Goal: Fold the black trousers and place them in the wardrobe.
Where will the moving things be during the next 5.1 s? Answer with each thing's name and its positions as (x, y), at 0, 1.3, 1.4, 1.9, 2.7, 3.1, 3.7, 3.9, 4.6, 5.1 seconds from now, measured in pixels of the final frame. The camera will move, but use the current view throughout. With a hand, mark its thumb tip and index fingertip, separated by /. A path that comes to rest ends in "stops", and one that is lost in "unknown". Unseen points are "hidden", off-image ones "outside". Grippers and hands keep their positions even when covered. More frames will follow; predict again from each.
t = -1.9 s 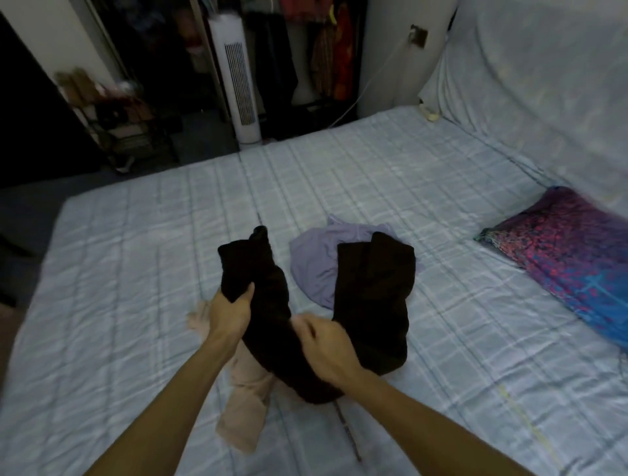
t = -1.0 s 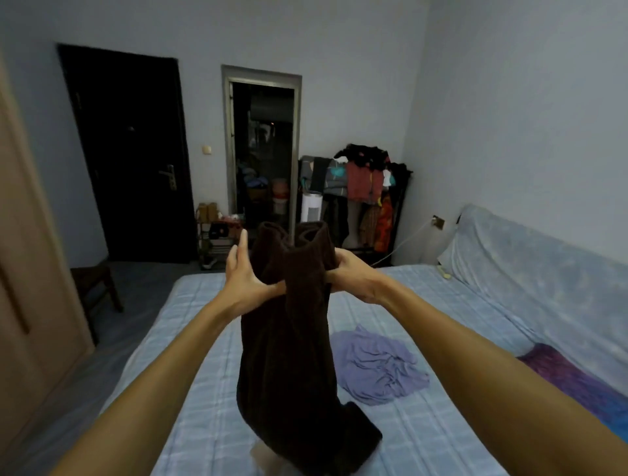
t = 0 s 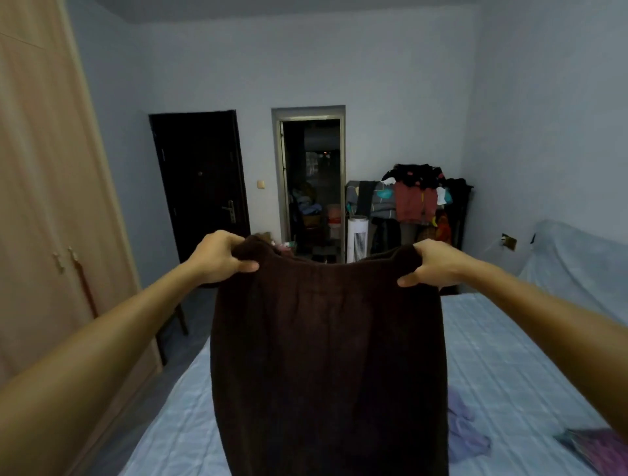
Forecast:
black trousers: (329, 383) outside outside outside outside outside outside outside outside outside
left hand: (260, 267)/(259, 257) outside outside outside outside outside outside outside (312, 461)/(304, 460) (245, 450)/(243, 448)
right hand: (399, 282)/(398, 270) outside outside outside outside outside outside outside outside/(320, 464) (259, 467)/(266, 450)

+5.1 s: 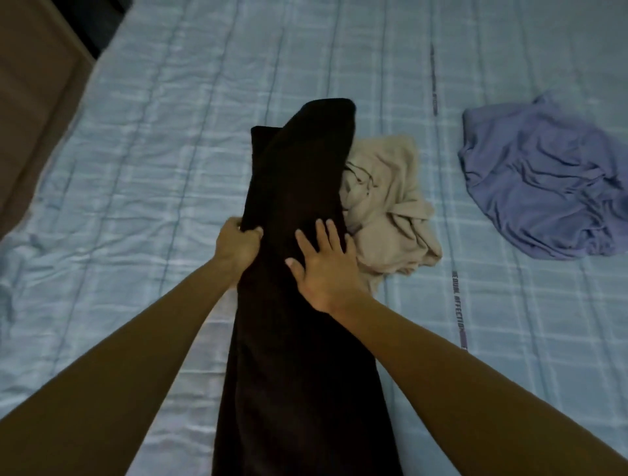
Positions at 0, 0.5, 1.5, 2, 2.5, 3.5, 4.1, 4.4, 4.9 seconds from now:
black trousers: (299, 329) (291, 321) (303, 435) outside outside outside (294, 406) (293, 474) outside
left hand: (258, 222)/(253, 216) (260, 184)/(262, 156) outside/(223, 468) outside outside outside outside outside outside
right hand: (291, 254)/(300, 224) (275, 263)/(277, 227) outside/(295, 452) outside outside outside outside outside outside

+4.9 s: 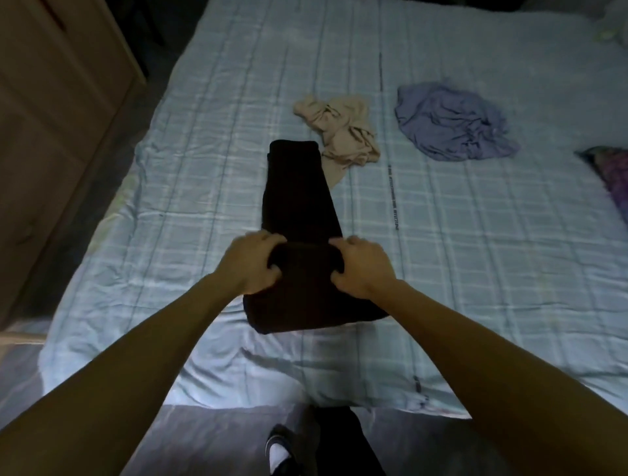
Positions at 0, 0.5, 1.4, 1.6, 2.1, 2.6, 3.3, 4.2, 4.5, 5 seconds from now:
black trousers: (304, 250) (309, 234) (311, 254) (313, 273) (304, 210) (301, 215) (297, 205) (99, 163) hidden hidden
left hand: (279, 273)/(286, 241) (308, 307)/(301, 252) (300, 308)/(305, 296) (284, 294)/(299, 286) (294, 235)/(289, 201) (296, 218)/(293, 198) (290, 253)/(285, 209) (100, 270)/(80, 190) unknown
right hand: (334, 272)/(330, 240) (318, 264)/(311, 237) (326, 313)/(320, 303) (334, 302)/(321, 286) (315, 235)/(302, 202) (305, 235)/(300, 203) (303, 247)/(295, 202) (138, 224)/(87, 157) unknown

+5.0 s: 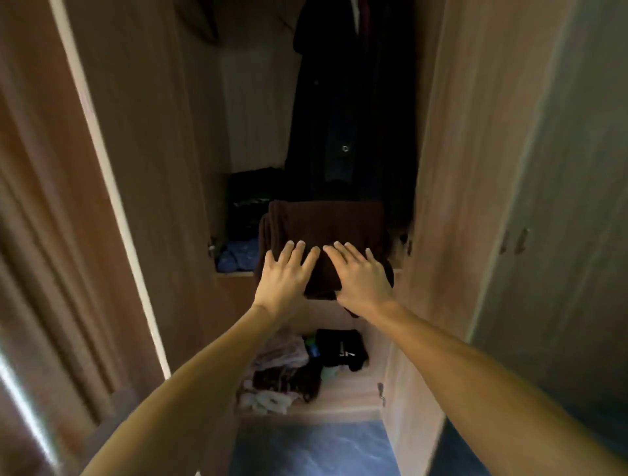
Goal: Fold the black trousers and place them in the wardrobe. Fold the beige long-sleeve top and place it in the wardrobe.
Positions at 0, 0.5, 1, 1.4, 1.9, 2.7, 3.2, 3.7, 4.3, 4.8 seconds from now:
black trousers: (324, 245) (284, 206) (258, 201) (254, 222) (257, 230) (257, 230) (257, 230) hidden hidden hidden
left hand: (303, 289)/(309, 249) (271, 254)/(271, 219) (248, 241)/(249, 213) (248, 243)/(246, 227) (280, 227)/(271, 218) (380, 285)/(375, 283) outside/(613, 358) unknown
right hand: (336, 286)/(327, 241) (296, 232)/(287, 202) (270, 224)/(262, 200) (268, 243)/(260, 226) (288, 226)/(287, 215) (414, 291)/(414, 286) outside unknown

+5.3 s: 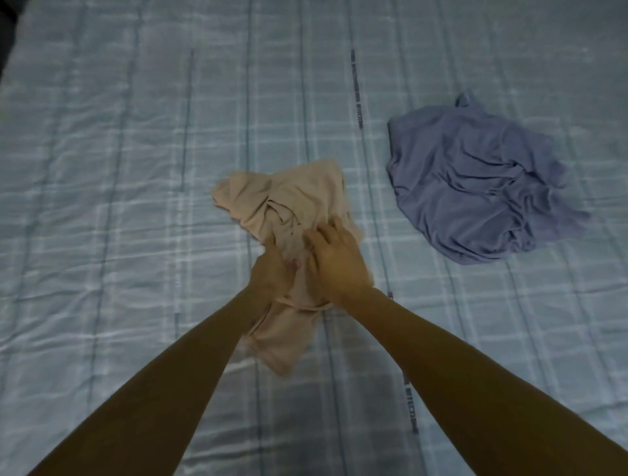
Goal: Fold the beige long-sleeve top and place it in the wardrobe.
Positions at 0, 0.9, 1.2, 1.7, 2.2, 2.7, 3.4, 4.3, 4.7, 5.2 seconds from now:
beige long-sleeve top: (294, 240) hidden hidden hidden hidden hidden (396, 447) (350, 439) (351, 449) outside

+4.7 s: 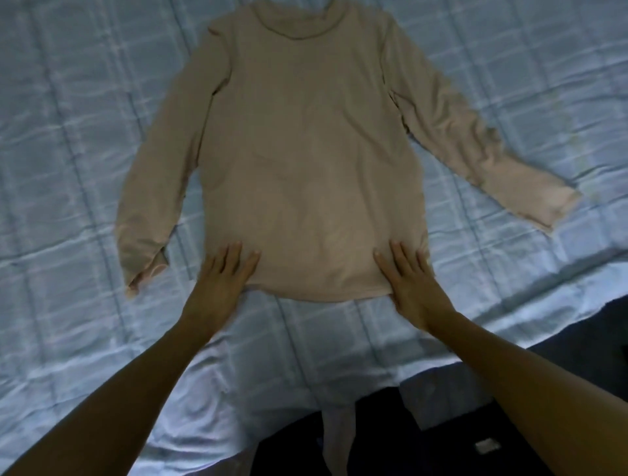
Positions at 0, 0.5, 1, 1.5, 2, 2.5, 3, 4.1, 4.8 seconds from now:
beige long-sleeve top: (310, 157) (315, 176) (306, 173) (324, 165) (309, 182) (300, 181) (316, 177) (364, 175) (378, 176)
left hand: (241, 288)/(251, 257) (274, 295)/(248, 295) (418, 212)/(427, 185) (349, 209)/(354, 179) (160, 202)/(140, 181) (205, 169)/(200, 159) (277, 216)/(273, 209) (375, 286)/(355, 260) (417, 273)/(415, 259)
right hand: (387, 292)/(378, 252) (414, 291)/(395, 259) (540, 198)/(568, 198) (458, 152)/(465, 154) (315, 228)/(318, 221) (318, 228)/(317, 218) (409, 200)/(402, 197) (400, 234)/(401, 247) (421, 241)/(429, 253)

